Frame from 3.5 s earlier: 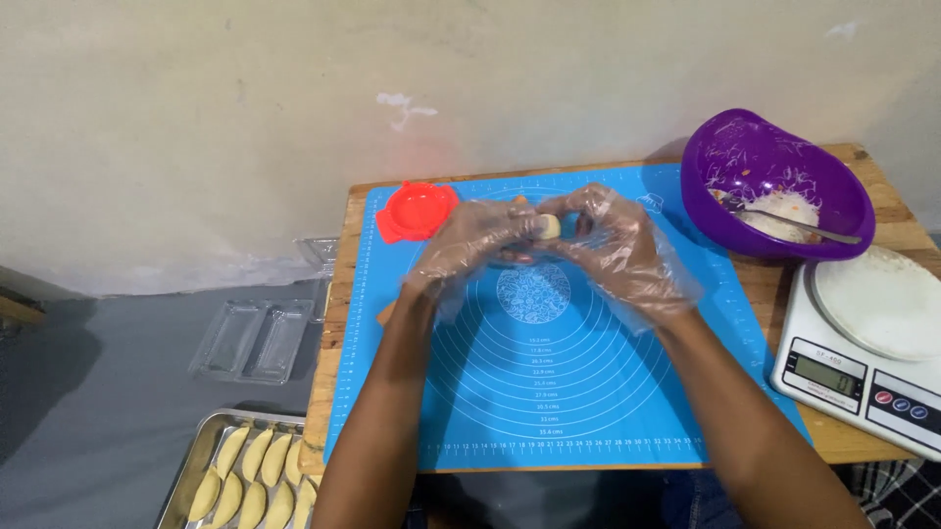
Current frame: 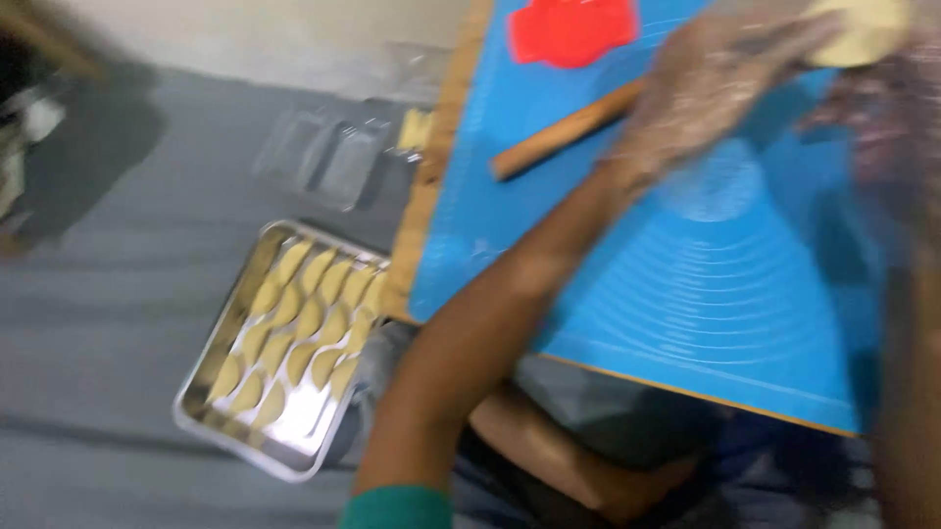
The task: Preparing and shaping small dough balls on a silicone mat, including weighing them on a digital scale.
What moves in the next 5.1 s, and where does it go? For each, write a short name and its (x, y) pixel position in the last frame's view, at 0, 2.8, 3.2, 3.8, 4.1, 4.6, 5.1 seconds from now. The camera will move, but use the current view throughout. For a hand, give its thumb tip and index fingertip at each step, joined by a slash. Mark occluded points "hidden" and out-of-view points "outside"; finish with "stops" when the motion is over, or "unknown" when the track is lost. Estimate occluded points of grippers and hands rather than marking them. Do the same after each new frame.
small pale yellow piece of dough: (859, 29) hidden (787, 83) (855, 73) (851, 73) (884, 70) (859, 60)

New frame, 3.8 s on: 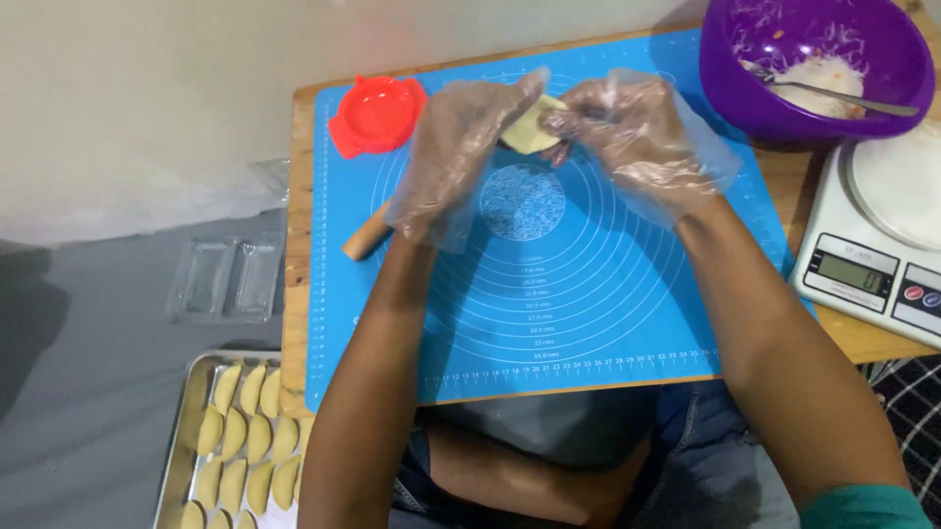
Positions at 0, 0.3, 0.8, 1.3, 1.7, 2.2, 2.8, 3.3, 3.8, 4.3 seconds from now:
small pale yellow piece of dough: (532, 126) (538, 123) (551, 118) (540, 113) (539, 127) (552, 115) (546, 112) (542, 117) (545, 124) (551, 114)
left hand: (548, 80)/(531, 149) (559, 98)/(556, 122) (557, 75)/(530, 134) (522, 63)/(485, 128) (567, 108)/(562, 122) (548, 85)/(531, 117) (557, 117)/(553, 96) (540, 96)/(526, 104) (540, 99)/(536, 105) (552, 106)/(550, 103)
right hand: (541, 116)/(541, 124) (535, 117)/(547, 134) (544, 126)/(548, 129) (538, 132)/(556, 115) (536, 130)/(546, 104) (547, 125)/(564, 112) (555, 95)/(558, 109) (536, 126)/(555, 110) (532, 132)/(537, 119) (555, 91)/(545, 118)

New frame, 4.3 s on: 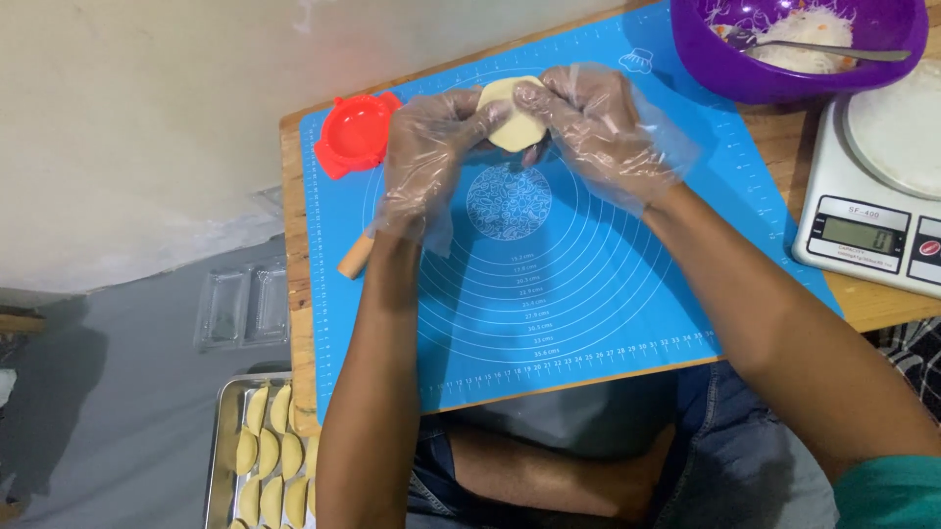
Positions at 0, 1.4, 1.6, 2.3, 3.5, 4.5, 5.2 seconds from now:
small pale yellow piece of dough: (513, 113) (509, 102) (498, 105) (497, 113) (505, 103) (509, 102) (526, 94)
left hand: (511, 106)/(512, 103) (485, 108)/(491, 85) (479, 91)/(478, 58) (477, 78)/(497, 86) (510, 98)/(503, 97) (494, 81)/(508, 85) (517, 101)/(505, 64)
right hand: (513, 90)/(510, 118) (510, 110)/(510, 85) (509, 110)/(512, 82) (498, 136)/(504, 113) (501, 100)/(510, 88) (518, 90)/(517, 82) (536, 54)/(533, 61)

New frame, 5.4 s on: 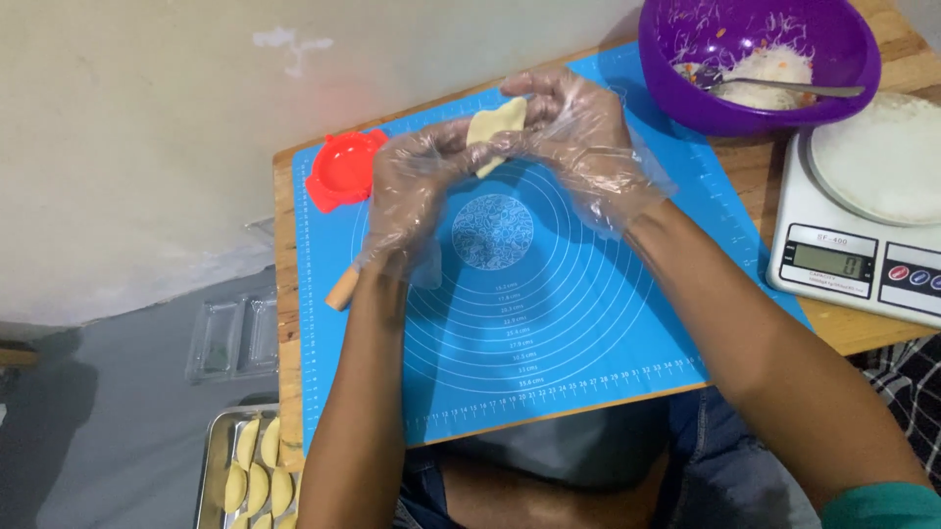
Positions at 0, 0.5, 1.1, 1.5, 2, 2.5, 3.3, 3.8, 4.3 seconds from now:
small pale yellow piece of dough: (496, 132) (494, 124) (485, 122) (483, 116) (468, 144) (464, 157) (449, 159) (469, 140) (477, 127)
left hand: (494, 144)/(488, 116) (485, 138)/(483, 127) (483, 136)/(484, 114) (477, 128)/(478, 127) (476, 137)/(461, 144) (479, 127)/(469, 133) (437, 112)/(450, 144) (471, 130)/(468, 134) (472, 124)/(467, 118)
right hand: (489, 141)/(507, 83) (496, 130)/(503, 72) (495, 138)/(504, 80) (487, 157)/(493, 111) (467, 176)/(470, 144) (468, 187)/(473, 166) (459, 175)/(461, 151) (460, 171)/(480, 118) (487, 119)/(490, 129)

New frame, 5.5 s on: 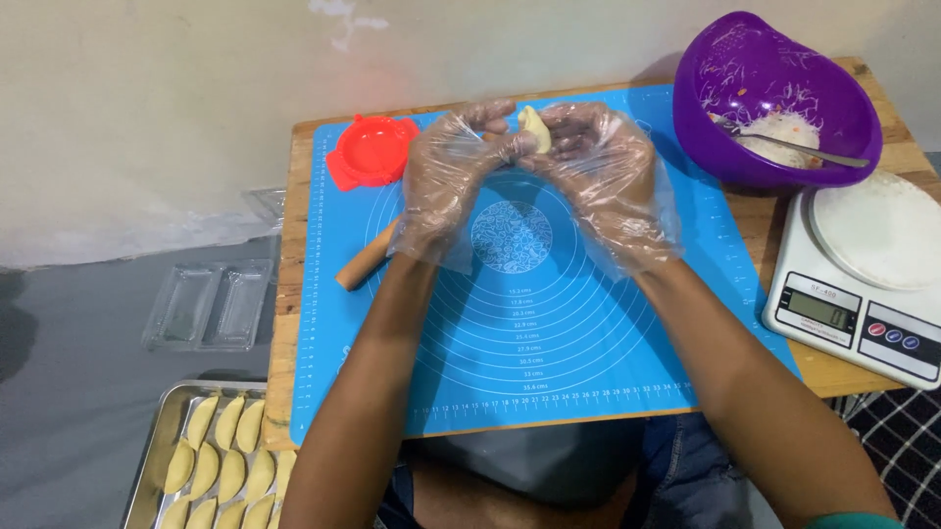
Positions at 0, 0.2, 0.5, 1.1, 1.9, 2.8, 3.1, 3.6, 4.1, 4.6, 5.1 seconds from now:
small pale yellow piece of dough: (535, 131) (539, 134) (532, 138) (534, 153) (520, 154) (529, 143) (525, 140) (517, 131) (540, 142) (522, 150) (529, 147)
left hand: (533, 139)/(505, 106) (548, 137)/(528, 96) (525, 133)/(518, 112) (523, 134)/(523, 143) (520, 125)/(519, 133) (520, 133)/(523, 138) (515, 128)/(516, 132) (505, 129)/(508, 135) (534, 132)/(530, 147) (523, 128)/(519, 125) (526, 138)/(529, 132)
right hand: (512, 150)/(540, 115) (507, 148)/(543, 119) (514, 146)/(552, 127) (515, 154)/(539, 138) (510, 158)/(521, 129) (519, 152)/(546, 122) (519, 151)/(537, 122) (515, 145)/(547, 100) (526, 148)/(557, 119) (507, 164)/(525, 122) (517, 156)/(551, 127)

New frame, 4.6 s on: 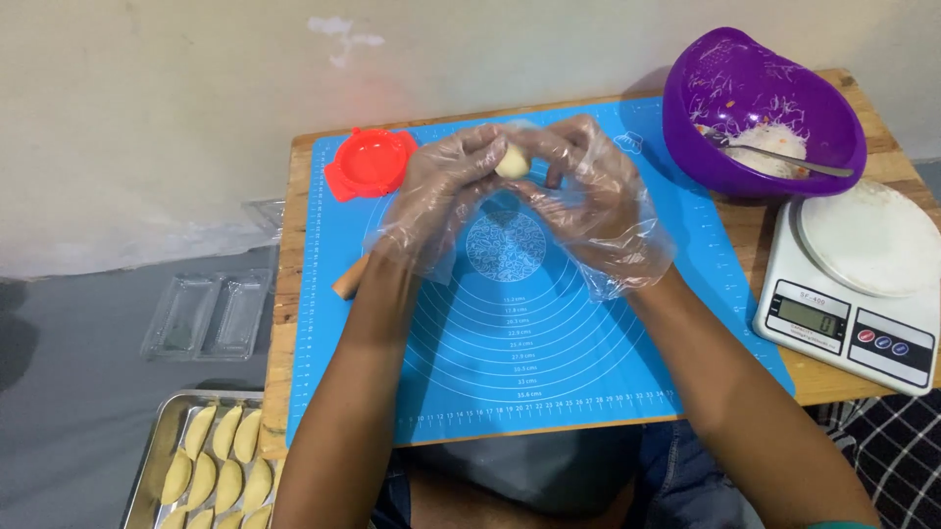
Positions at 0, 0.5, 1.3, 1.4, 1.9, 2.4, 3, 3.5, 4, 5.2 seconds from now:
left hand: (512, 140)/(509, 136) (516, 149)/(519, 143) (504, 146)/(510, 146) (495, 145)/(499, 147) (520, 145)/(519, 152) (501, 132)/(509, 156) (503, 138)/(501, 135) (511, 145)/(514, 145) (505, 144)/(510, 159) (506, 139)/(512, 144)
right hand: (497, 175)/(514, 135) (507, 167)/(540, 138) (504, 166)/(531, 140) (498, 168)/(525, 129) (518, 160)/(539, 140) (502, 164)/(517, 142) (495, 172)/(516, 118) (511, 165)/(531, 140) (499, 177)/(521, 132) (515, 163)/(537, 131)

